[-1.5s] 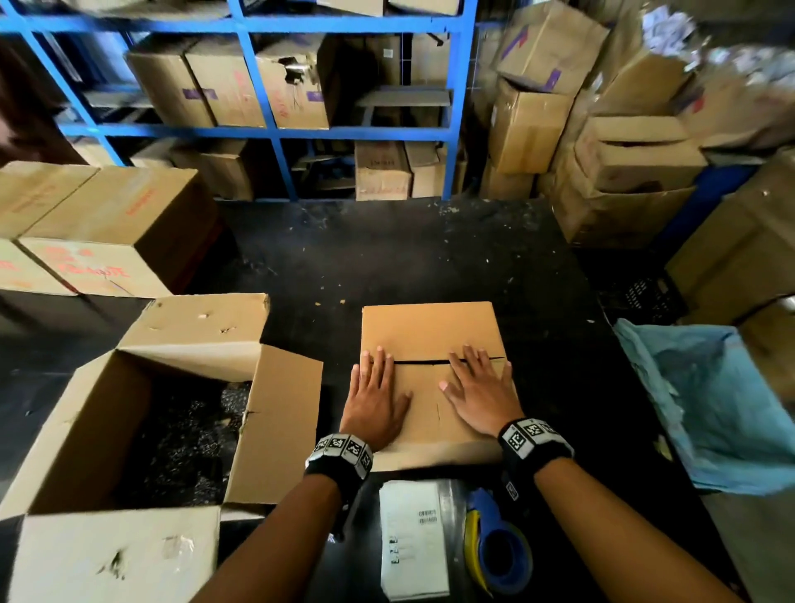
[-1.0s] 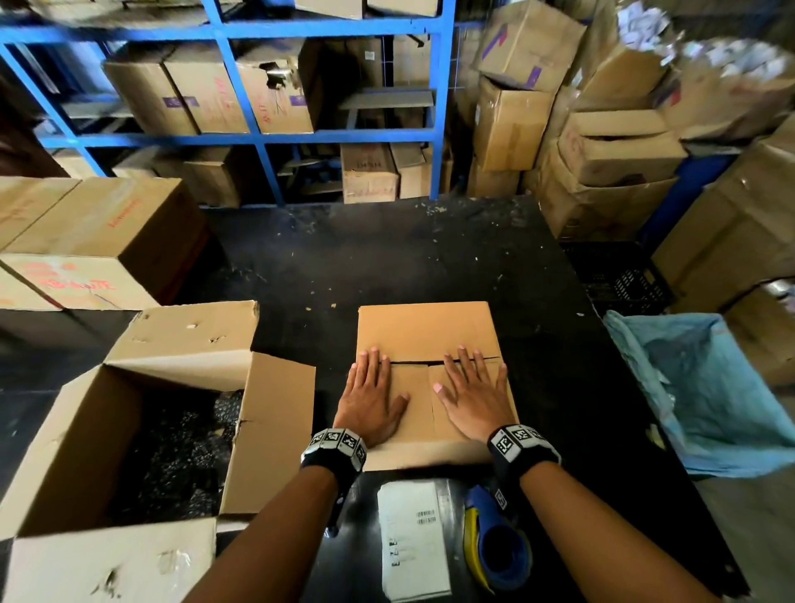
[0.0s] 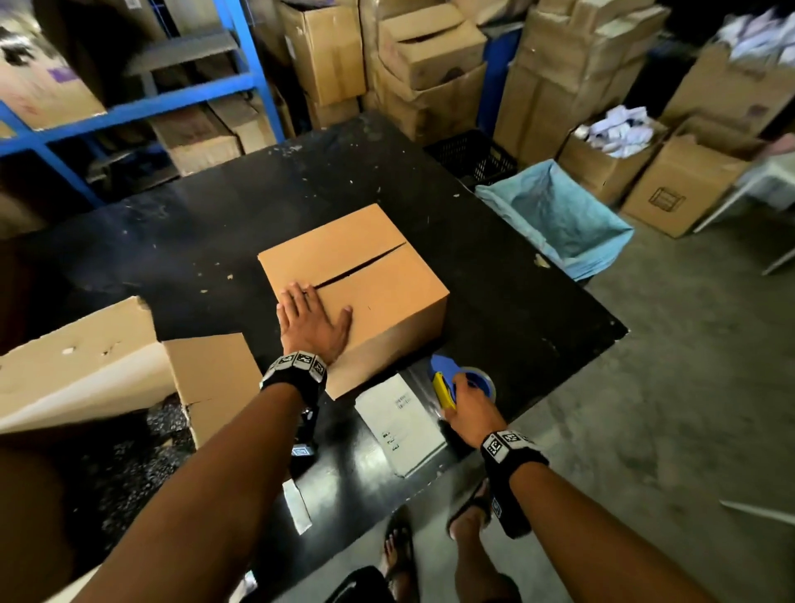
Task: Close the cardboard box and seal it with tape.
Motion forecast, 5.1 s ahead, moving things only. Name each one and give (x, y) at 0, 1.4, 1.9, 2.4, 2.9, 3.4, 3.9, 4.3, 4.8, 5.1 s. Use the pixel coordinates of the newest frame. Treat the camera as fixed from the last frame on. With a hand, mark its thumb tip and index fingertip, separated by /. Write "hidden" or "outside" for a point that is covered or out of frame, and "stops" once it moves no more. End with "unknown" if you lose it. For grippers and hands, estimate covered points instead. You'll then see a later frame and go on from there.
yellow and blue tape dispenser: (457, 385) (342, 227) (325, 251) (326, 252) (330, 250) (328, 244) (345, 221) (348, 235) (353, 240) (357, 239)
left hand: (348, 306)/(305, 287) (341, 301)/(302, 283) (341, 300)/(290, 280) (279, 273)/(298, 279) (294, 282)/(309, 281) (293, 285)/(303, 276) (208, 294)/(216, 297) (228, 308)/(233, 311) (239, 311)/(242, 312) (245, 312)/(248, 313)
right hand: (447, 409)/(455, 381) (359, 240)/(339, 214) (340, 258)/(309, 239) (345, 265)/(311, 244) (351, 265)/(315, 242) (324, 262)/(310, 237) (343, 234)/(325, 213) (345, 252)/(326, 237) (348, 257)/(335, 246) (352, 256)/(343, 247)

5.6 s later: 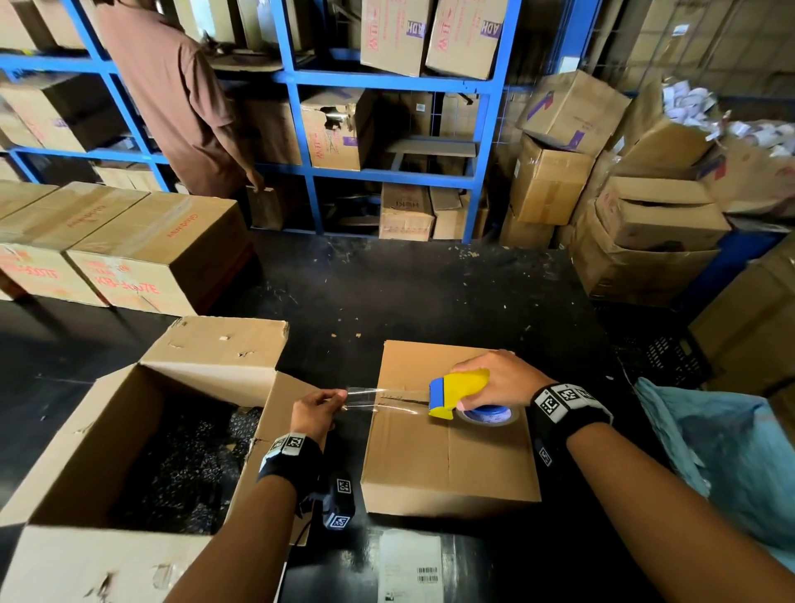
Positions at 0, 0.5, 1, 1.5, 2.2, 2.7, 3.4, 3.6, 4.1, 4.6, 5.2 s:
yellow and blue tape dispenser: (468, 394) (466, 395) (463, 396) (461, 396) (461, 395) (527, 395) (515, 404) (516, 403) (536, 404) (607, 421) (568, 424)
left hand: (344, 392)/(346, 396) (352, 404)/(353, 408) (372, 413)/(371, 416) (406, 422)/(390, 408) (442, 437)/(414, 389) (444, 437)/(414, 387) (472, 446)/(433, 392) (512, 456)/(467, 397) stops
right hand: (454, 403)/(452, 387) (454, 405)/(451, 387) (450, 403)/(450, 388) (446, 404)/(444, 384) (451, 409)/(447, 383) (521, 407)/(510, 380) (500, 415)/(493, 380) (503, 416)/(497, 384) (531, 417)/(517, 389) (596, 432)/(591, 413) (554, 434)/(557, 407)

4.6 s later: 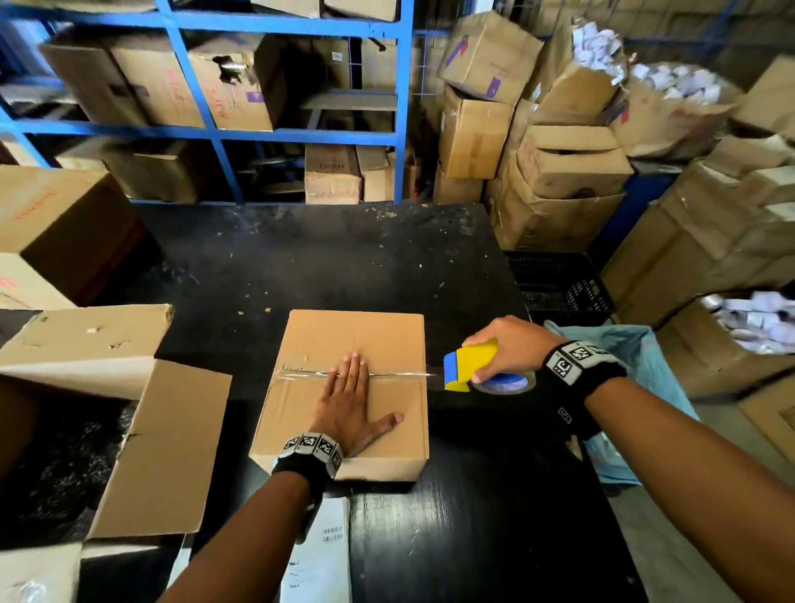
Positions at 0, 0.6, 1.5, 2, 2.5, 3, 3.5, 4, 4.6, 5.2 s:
yellow and blue tape dispenser: (483, 368) (452, 374) (453, 375) (491, 359) (458, 383) (477, 404) (471, 417) (455, 475) (453, 524) (453, 524)
left hand: (401, 412)/(362, 359) (401, 413)/(364, 359) (427, 399)/(409, 360) (427, 399)/(411, 360) (427, 399)/(411, 362) (433, 384)/(413, 356) (442, 393)/(412, 339) (376, 412)/(355, 372) (370, 425)/(342, 378) (345, 397)/(347, 365)
right hand: (472, 380)/(472, 362) (437, 387)/(444, 360) (440, 391)/(450, 367) (485, 373)/(478, 354) (446, 396)/(454, 372) (458, 417)/(460, 394) (475, 418)/(455, 396) (442, 478)/(444, 474) (437, 473)/(447, 452) (370, 399)/(368, 368)

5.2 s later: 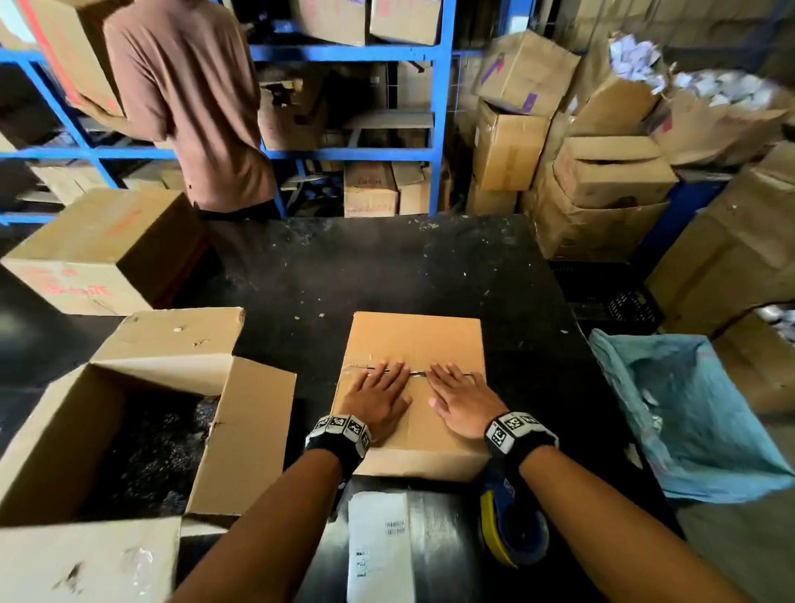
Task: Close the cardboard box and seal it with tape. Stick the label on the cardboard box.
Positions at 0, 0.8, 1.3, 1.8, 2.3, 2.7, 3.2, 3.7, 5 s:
small brown cardboard box: (414, 390) (411, 390) (409, 385) (407, 375) (414, 381) stops
white shipping label: (380, 547) (380, 547) (380, 547) (380, 547) (380, 547) (380, 547) (380, 547) (381, 553) (360, 283)
left hand: (409, 394)/(408, 365) (421, 413)/(378, 377) (406, 408)/(378, 374) (396, 455)/(386, 397) (377, 450)/(375, 387) (363, 455)/(326, 407) (362, 560)/(345, 559) (358, 575)/(351, 577) (316, 327)/(324, 329)
right hand: (431, 397)/(427, 369) (443, 346)/(439, 317) (436, 352)/(438, 322) (436, 365)/(463, 349) (434, 391)/(458, 366) (381, 435)/(396, 384) (385, 438)/(386, 400) (386, 436)/(386, 399) (373, 307)/(370, 290)

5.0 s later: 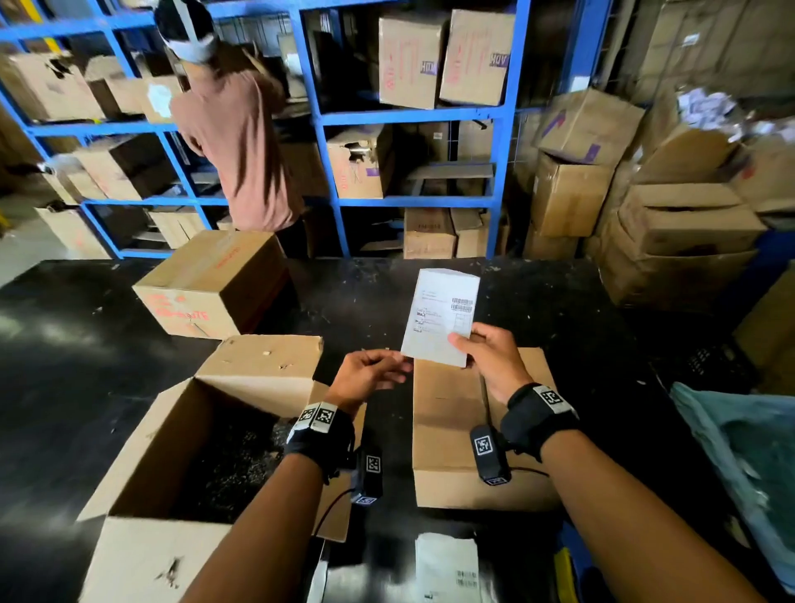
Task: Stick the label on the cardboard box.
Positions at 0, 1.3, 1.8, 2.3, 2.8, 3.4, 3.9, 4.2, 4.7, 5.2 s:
white shipping label: (441, 317) (414, 314) (413, 316) (386, 358) (384, 381) (403, 347) (449, 341) (464, 346) (447, 357) (436, 364)
white label backing paper: hidden hidden hidden hidden hidden (364, 357) (325, 352) (346, 386) (389, 445) (398, 496)
left hand: (400, 355)/(405, 358) (365, 348)/(373, 349) (369, 350)/(374, 350) (370, 345)/(375, 348) (373, 355)/(378, 360) (333, 361)/(337, 361) (283, 354)/(289, 351) (334, 362)/(331, 364) (393, 428)/(388, 409) (412, 331)/(416, 352)
right hand: (453, 340)/(449, 325) (423, 334)/(421, 319) (423, 337)/(420, 322) (402, 341)/(403, 336) (383, 352)/(384, 357) (432, 337)/(425, 342) (494, 323)/(485, 330) (483, 327)/(479, 329) (470, 330)/(466, 340) (445, 348)/(444, 354)

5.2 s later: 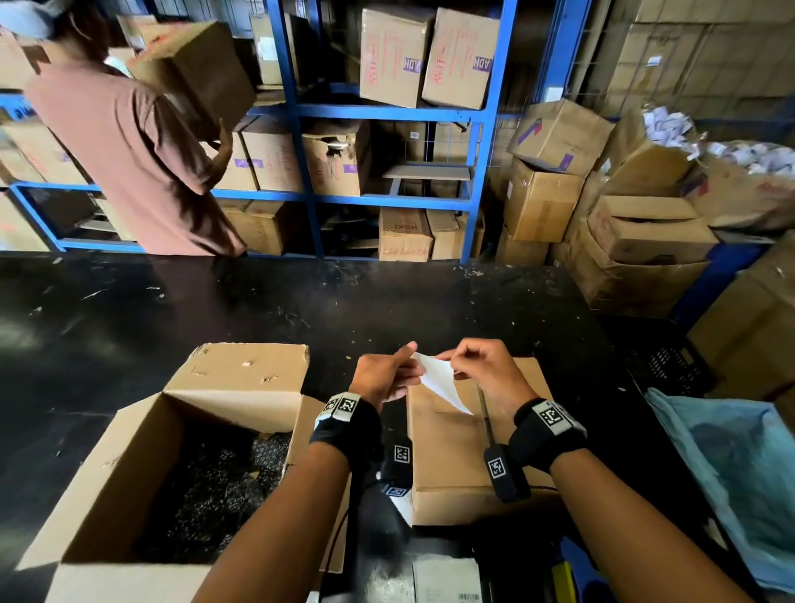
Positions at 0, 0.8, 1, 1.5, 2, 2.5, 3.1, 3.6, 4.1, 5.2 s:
white shipping label: (441, 379) (433, 369) (445, 378) (458, 392) (447, 406) (446, 410) (450, 399) (445, 408) (447, 410) (444, 415)
left hand: (417, 344)/(419, 366) (408, 361)/(409, 362) (419, 369)/(419, 369) (429, 393)/(407, 364) (439, 416)/(422, 378) (434, 427)/(419, 391) (439, 453)/(414, 389) (435, 460)/(410, 393) (438, 414)/(422, 378) (438, 421)/(432, 391)
right hand: (453, 364)/(454, 370) (473, 378)/(477, 366) (473, 380)/(471, 373) (485, 388)/(480, 390) (466, 401)/(466, 403) (467, 404)/(467, 406) (475, 397)/(471, 402) (466, 402)/(464, 406) (466, 406)/(465, 408) (449, 400)/(455, 373)

